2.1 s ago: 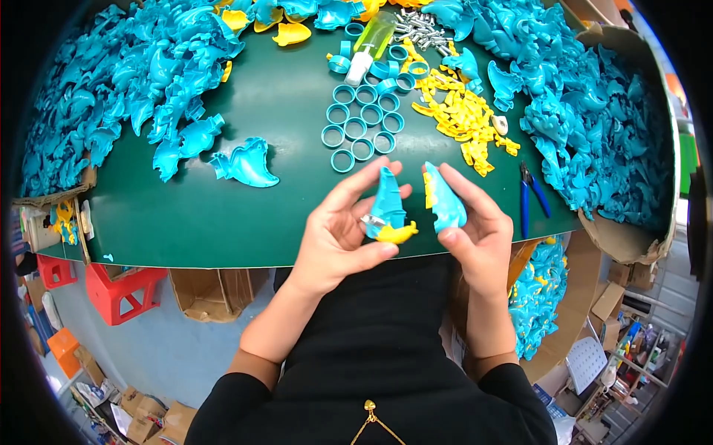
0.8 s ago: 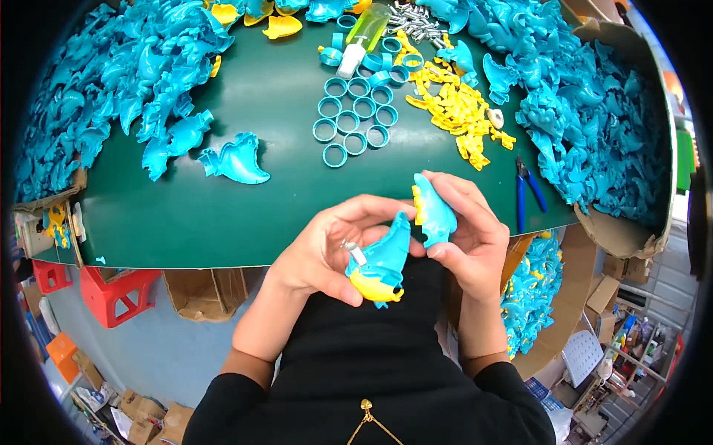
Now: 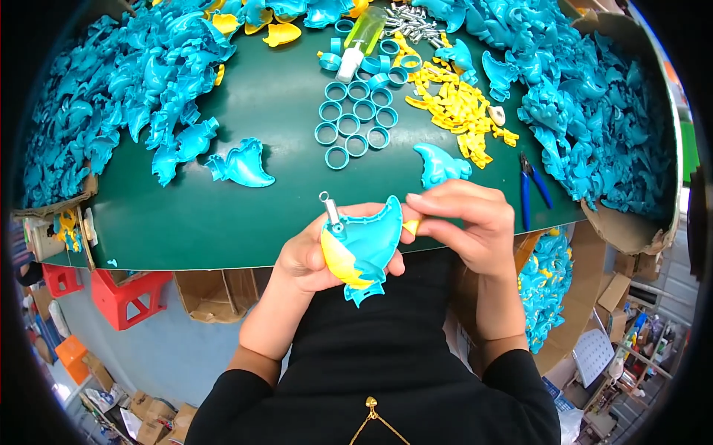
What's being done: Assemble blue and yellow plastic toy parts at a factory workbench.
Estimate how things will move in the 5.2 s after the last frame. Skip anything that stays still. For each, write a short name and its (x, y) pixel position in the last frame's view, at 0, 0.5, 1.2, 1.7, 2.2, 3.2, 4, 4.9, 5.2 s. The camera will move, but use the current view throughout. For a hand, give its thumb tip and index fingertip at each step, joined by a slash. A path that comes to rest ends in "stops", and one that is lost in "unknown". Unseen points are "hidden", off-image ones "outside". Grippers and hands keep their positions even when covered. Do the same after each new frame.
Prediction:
blue toy half with yellow belly and metal spring: (362, 249) (378, 257) (381, 258) (385, 206) (384, 214) (382, 217) (380, 127) hidden hidden
blue toy shell half: (441, 166) (441, 166) (441, 166) (439, 194) (411, 207) (383, 238) (380, 138) hidden hidden
small yellow ridged strip: (411, 227) (387, 221) (393, 227) (374, 190) (387, 195) (351, 231) (381, 123) hidden hidden
left hand: (296, 256)/(397, 206) (324, 257)/(409, 218) (317, 248)/(415, 225) (389, 253)/(375, 155) (396, 252)/(382, 155) (363, 260)/(355, 218) (349, 219)/(347, 210) (248, 18)/outside (255, 31)/outside
right hand: (419, 226)/(407, 198) (399, 226)/(400, 215) (403, 243)/(387, 191) (418, 226)/(438, 164) (393, 237)/(408, 178) (407, 265)/(412, 205) (389, 153)/(386, 108) (497, 233)/(502, 213) (423, 106)/(428, 101)

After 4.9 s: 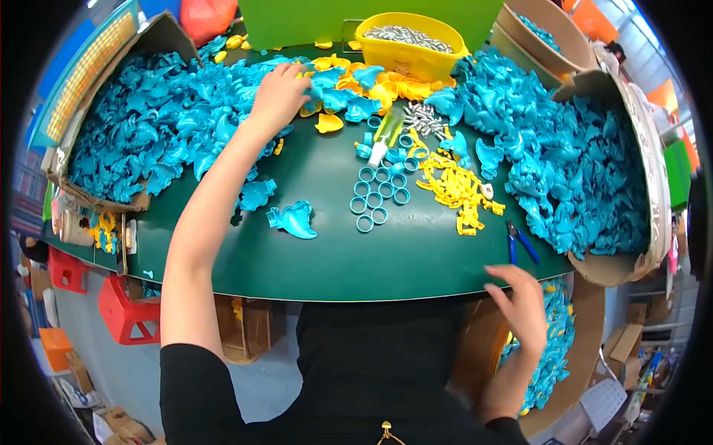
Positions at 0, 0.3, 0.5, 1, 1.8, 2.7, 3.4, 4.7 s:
blue toy shell half: (311, 93) (315, 101) (314, 104) (388, 271) (395, 273) (396, 278) (399, 274) (393, 274)
small yellow ridged strip: hidden (424, 185) (429, 197) (425, 249) (406, 272) (404, 288) (406, 289) (400, 286)
left hand: (301, 102)/(308, 83) (306, 115)/(319, 87) (310, 119)/(314, 87) (370, 278)/(385, 267) (389, 291)/(399, 274) (384, 286)/(391, 280) (386, 285)/(395, 277) (382, 284)/(390, 274)
right hand: (490, 287)/(493, 270) (431, 188)/(435, 184) (432, 207)/(435, 198) (432, 254)/(434, 248) (410, 283)/(411, 274) (432, 134)/(431, 129) (422, 276)/(420, 274) (431, 195)/(434, 188)

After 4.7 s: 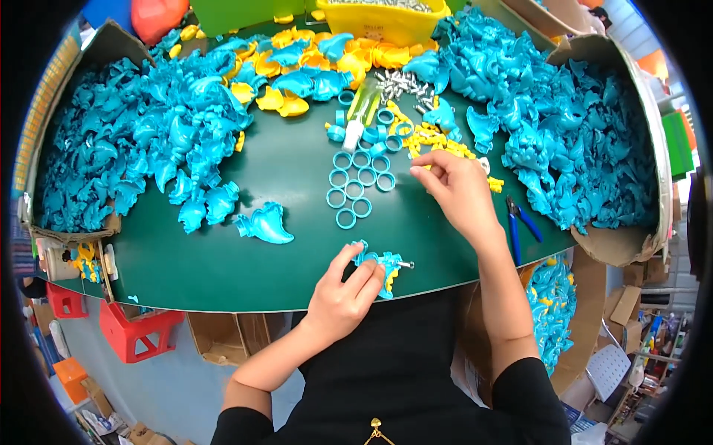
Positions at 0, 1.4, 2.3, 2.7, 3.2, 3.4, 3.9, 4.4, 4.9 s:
blue toy shell half: (382, 268) (377, 264) (371, 259) (373, 256) (392, 301) (394, 274) (363, 251) (368, 266) (377, 274)
small yellow ridged strip: (391, 280) (388, 278) (389, 283) (389, 281) (413, 291) (398, 254) (352, 233) (374, 252) (383, 260)
small metal spring: (405, 265) (404, 266) hidden hidden hidden (375, 245) (331, 243) (367, 277) (380, 285)
yellow curved belly piece: hidden (400, 60) (381, 250) (382, 250) (376, 287) (373, 275) (355, 268) (377, 287) (387, 296)
blue toy shell half: (443, 117) (443, 117) (443, 117) (443, 117) (443, 117) (446, 117) (419, 231) (394, 260) (402, 268)
left hand: (371, 280)/(378, 269) (368, 279)/(379, 266) (372, 282)/(379, 267) (371, 282)/(381, 267) (352, 262)/(401, 274) (361, 264)/(393, 241) (336, 267)/(356, 211) (384, 301)/(365, 217) (389, 306)/(378, 223)
right hand: (416, 178)/(419, 168) (409, 65)/(403, 53) (392, 249)/(394, 241) (394, 262)/(395, 251) (396, 281)/(383, 268) (444, 124)/(464, 104) (413, 253)/(422, 210) (383, 289)/(392, 233) (392, 293)/(400, 242)

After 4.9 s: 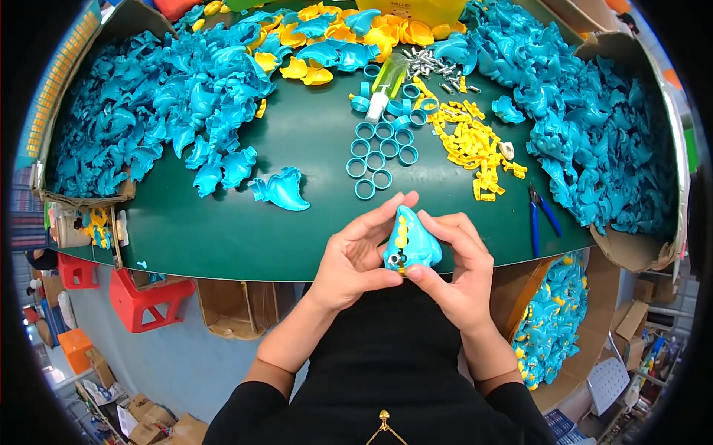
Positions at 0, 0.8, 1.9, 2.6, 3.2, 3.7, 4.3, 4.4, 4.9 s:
blue toy shell half: (393, 247) (396, 221) (407, 209) (391, 173) (504, 253) hidden hidden hidden hidden
small yellow ridged strip: (401, 233) (368, 227) (412, 205) (389, 170) (505, 251) hidden hidden hidden hidden
small metal spring: (396, 259) (373, 216) (438, 199) hidden hidden hidden hidden hidden hidden
yellow curved belly piece: (402, 271) (409, 232) hidden hidden hidden hidden hidden hidden hidden
blue toy shell half: (420, 241) (393, 244) (402, 222) (389, 185) (503, 265) hidden hidden hidden hidden
blue toy shell half: (281, 189) (281, 189) (281, 189) (281, 189) (281, 189) (397, 234) (407, 221) stops
left hand: (403, 282)/(398, 194) (369, 236)/(380, 201) (389, 262)/(360, 210) (356, 222)/(342, 190) (330, 247)/(347, 236) (380, 256)/(389, 248) (403, 245)/(410, 233) stops
right hand: (408, 269)/(420, 215) (408, 262)/(421, 220) (398, 244)/(408, 186) (388, 207)/(395, 165) (492, 272)/(507, 237) (484, 124)/(485, 120) (449, 206)/(448, 195) (451, 210)/(456, 200) (447, 214)/(442, 190)

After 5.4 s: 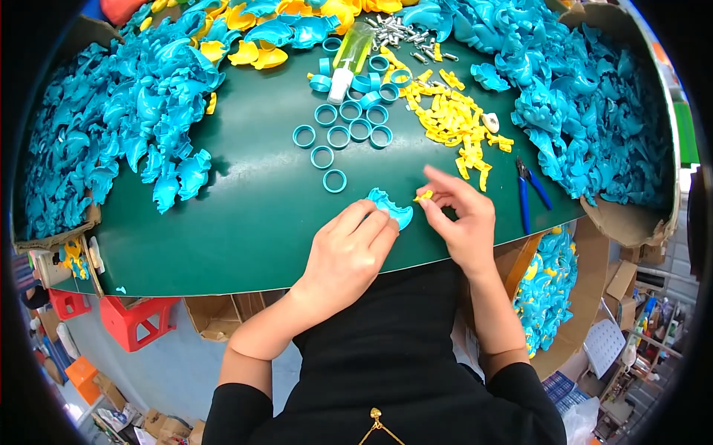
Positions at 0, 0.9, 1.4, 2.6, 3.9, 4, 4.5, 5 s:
blue toy shell half: (389, 209) (378, 210) (385, 226) (384, 240) (378, 239) stops
small yellow ridged strip: (423, 196) (391, 211) (394, 231) (394, 251) (386, 254) (386, 251) (390, 251) (392, 249)
left hand: (385, 235)/(391, 223) (366, 242)/(380, 230) (369, 233)/(370, 227) (366, 253)/(377, 241) (366, 250)/(370, 244) (366, 249)/(370, 243) (364, 253)/(374, 241) (369, 248)/(377, 238)
right hand: (421, 205)/(427, 193) (405, 147)/(409, 142) (397, 38)/(392, 32) (406, 234)/(409, 231) (429, 24)/(416, 4) (426, 26)/(415, 7) (382, 12)/(379, 2) (396, 3)/outside

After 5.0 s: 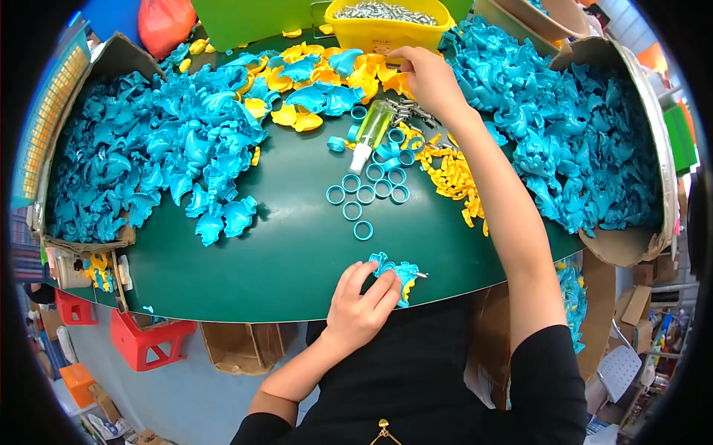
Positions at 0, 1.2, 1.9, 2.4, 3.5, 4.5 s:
blue toy shell half: (399, 275) (390, 271) (397, 272) (421, 276) (387, 286) (384, 262)
small yellow ridged strip: (408, 288) (403, 290) (411, 284) (428, 255) (392, 277) hidden
small metal spring: (421, 275) hidden hidden (406, 244) (393, 302) (349, 270)
yellow curved belly piece: (399, 80) (400, 261) (400, 259) (397, 277) (397, 310) (385, 279)
blue toy shell half: (495, 133) (495, 133) (495, 133) (482, 132) (413, 282) (386, 296)
left hand: (388, 288)/(395, 279) (386, 290)/(393, 278) (387, 297)/(396, 278) (379, 262)/(416, 249) (401, 322)/(385, 245) (361, 284)/(366, 252)
right hand: (408, 69)/(392, 52) (411, 263)/(412, 258) (422, 267)/(417, 253) (475, 134)/(483, 111) (397, 314)/(404, 260) (383, 308)/(398, 255)

